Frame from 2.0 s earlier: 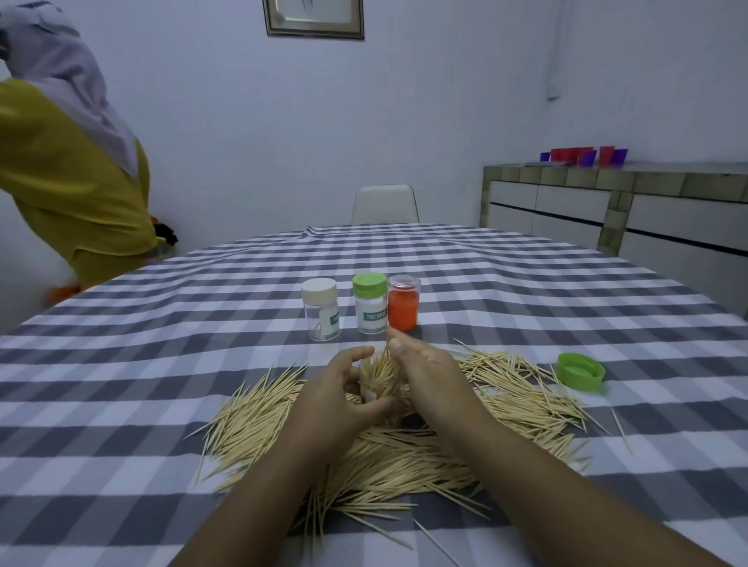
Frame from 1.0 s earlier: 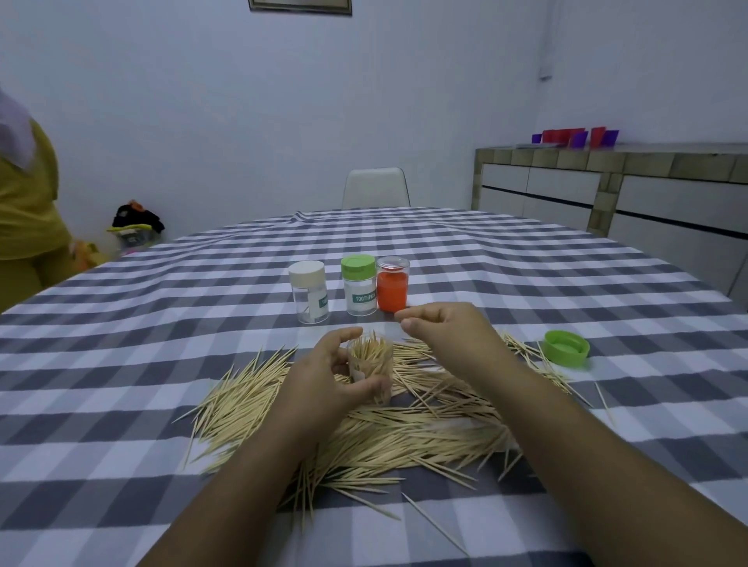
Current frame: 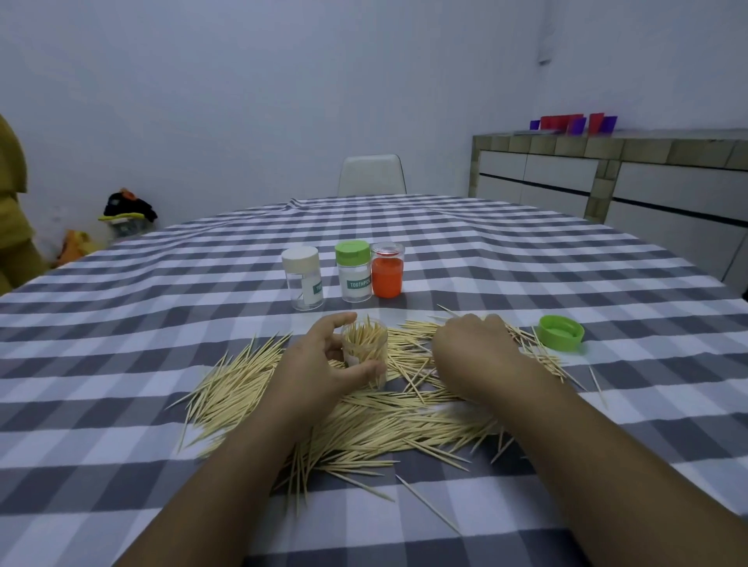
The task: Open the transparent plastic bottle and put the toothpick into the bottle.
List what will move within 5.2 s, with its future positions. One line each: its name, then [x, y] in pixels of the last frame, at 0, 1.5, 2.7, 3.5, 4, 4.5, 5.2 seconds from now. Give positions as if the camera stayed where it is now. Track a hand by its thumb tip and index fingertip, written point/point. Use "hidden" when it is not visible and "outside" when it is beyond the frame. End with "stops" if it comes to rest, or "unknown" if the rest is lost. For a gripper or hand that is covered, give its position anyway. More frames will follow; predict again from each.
small bunch of toothpicks: hidden [397, 286] [364, 336] hidden hidden hidden hidden
right hand: [450, 352]/[443, 351] [389, 285]/[372, 287] [376, 289]/[363, 267] [355, 323]/[337, 308] [425, 334]/[411, 309] [389, 355]/[385, 340] [411, 351]/[402, 332]

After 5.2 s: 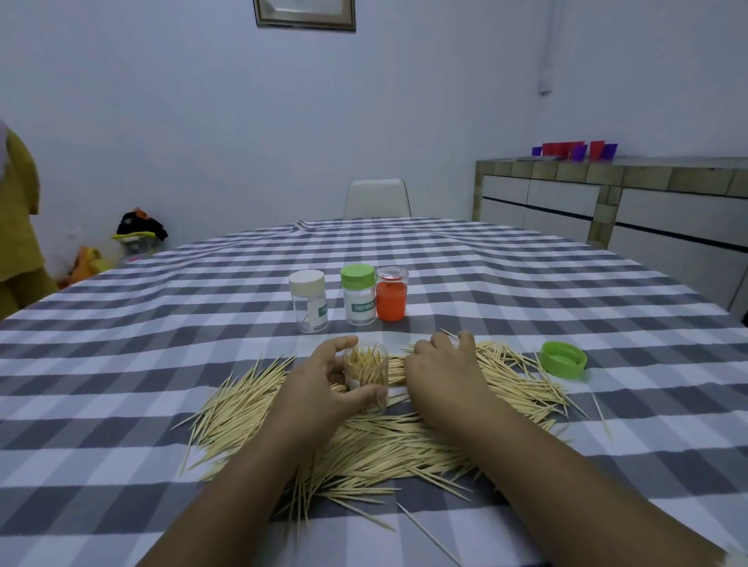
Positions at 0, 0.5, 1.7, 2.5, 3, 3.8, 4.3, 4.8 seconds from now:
small bunch of toothpicks: hidden [408, 351] [382, 349] hidden hidden hidden hidden hidden
small bunch of toothpicks: hidden hidden hidden hidden hidden [421, 360] [405, 335] [422, 313]
right hand: [415, 376]/[406, 357] [430, 357]/[417, 347] [388, 313]/[379, 292] [383, 327]/[372, 306] [456, 392]/[469, 389] [433, 381]/[428, 372] [414, 342]/[411, 353] [418, 303]/[408, 304]

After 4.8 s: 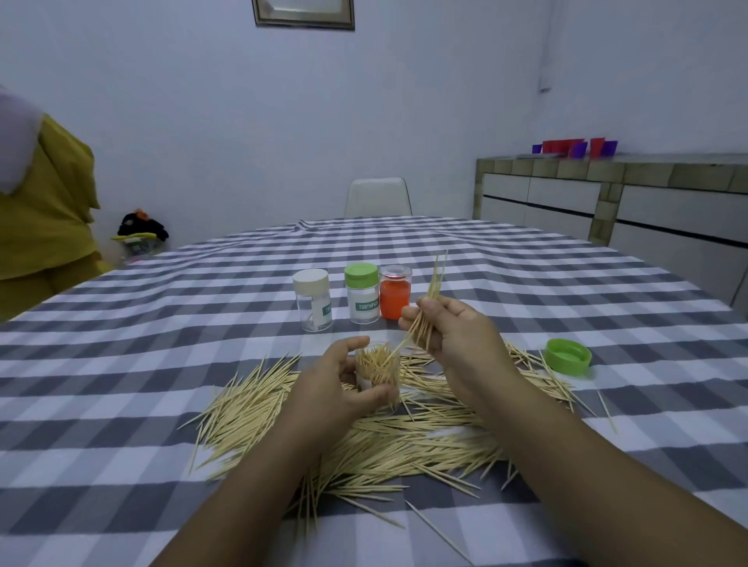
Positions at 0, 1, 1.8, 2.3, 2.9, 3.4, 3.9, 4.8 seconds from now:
small bunch of toothpicks: [427, 310] [390, 343] [385, 355] hidden hidden hidden hidden hidden
right hand: [422, 300]/[412, 301] [401, 313]/[384, 310] [393, 324]/[384, 305] [376, 329]/[364, 307] [475, 360]/[447, 356] [481, 391]/[492, 380] [493, 374]/[497, 385] [416, 301]/[403, 309]

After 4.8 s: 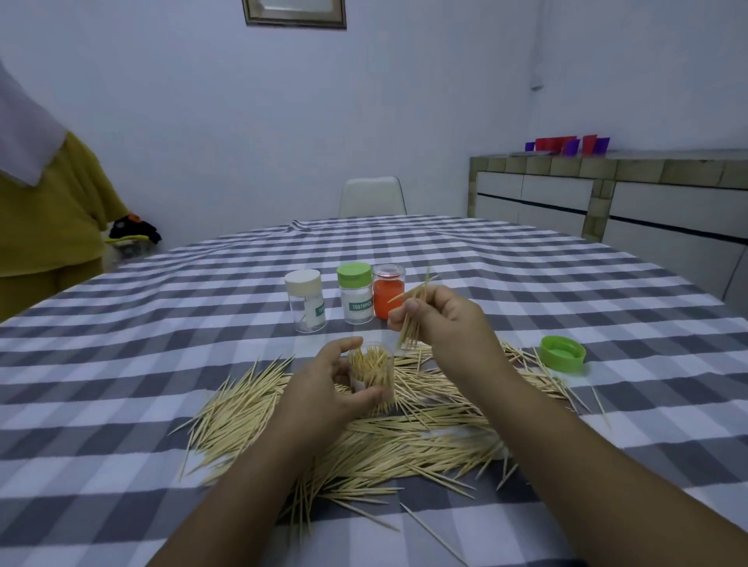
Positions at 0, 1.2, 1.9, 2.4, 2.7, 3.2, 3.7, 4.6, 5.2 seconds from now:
small bunch of toothpicks: [413, 316] [377, 352] hidden hidden hidden hidden hidden hidden hidden
small bunch of toothpicks: hidden hidden hidden hidden hidden hidden hidden [426, 342] [424, 303]
right hand: [409, 299]/[396, 308] [382, 309]/[400, 261] [365, 329]/[353, 323] [373, 324]/[366, 327] [409, 328]/[399, 318] [468, 375]/[460, 375] [444, 388]/[446, 383] [454, 353]/[439, 345] [420, 291]/[404, 297]

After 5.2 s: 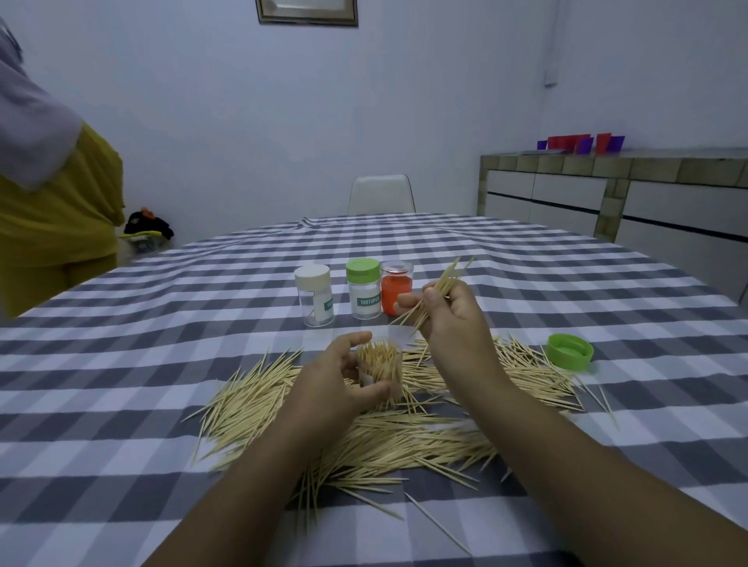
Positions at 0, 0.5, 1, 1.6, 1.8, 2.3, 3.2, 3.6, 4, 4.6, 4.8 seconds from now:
small bunch of toothpicks: [431, 298] [389, 344] [387, 345] hidden hidden hidden hidden hidden hidden hidden hidden
small bunch of toothpicks: hidden hidden hidden hidden hidden hidden hidden hidden hidden [408, 328] [415, 309]
right hand: [428, 285]/[411, 291] [394, 306]/[386, 311] [389, 307]/[368, 307] [368, 325]/[358, 324] [378, 330]/[372, 321] [378, 325]/[373, 330] [422, 377]/[419, 365] [410, 368]/[395, 349] [411, 370]/[398, 356] [432, 348]/[423, 344] [418, 321]/[409, 331]

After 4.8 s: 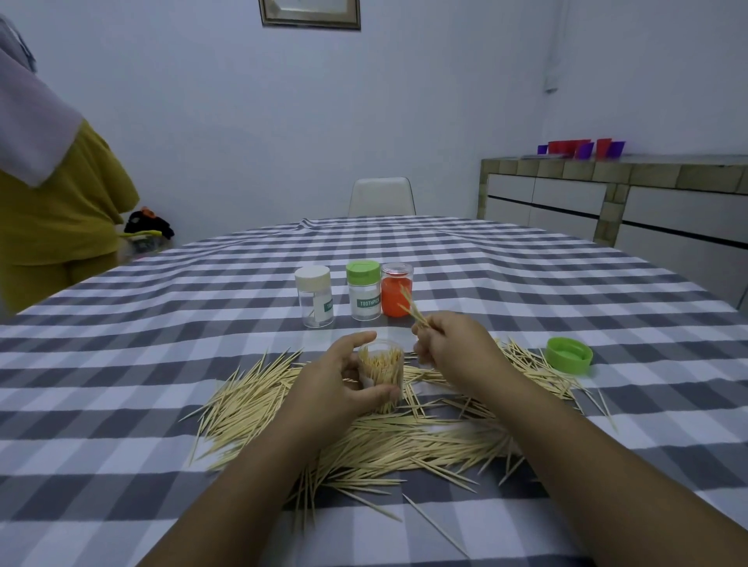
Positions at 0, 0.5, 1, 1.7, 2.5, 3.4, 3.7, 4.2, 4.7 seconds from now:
small bunch of toothpicks: [415, 312] [419, 292] [401, 338] [393, 349] hidden hidden hidden hidden hidden
right hand: [418, 324]/[409, 334] [409, 294]/[396, 295] [394, 314]/[386, 321] [405, 294]/[390, 297] [396, 345]/[397, 347] [387, 327]/[385, 335] [376, 333]/[373, 346] [371, 336]/[371, 339] [359, 347]/[371, 350]

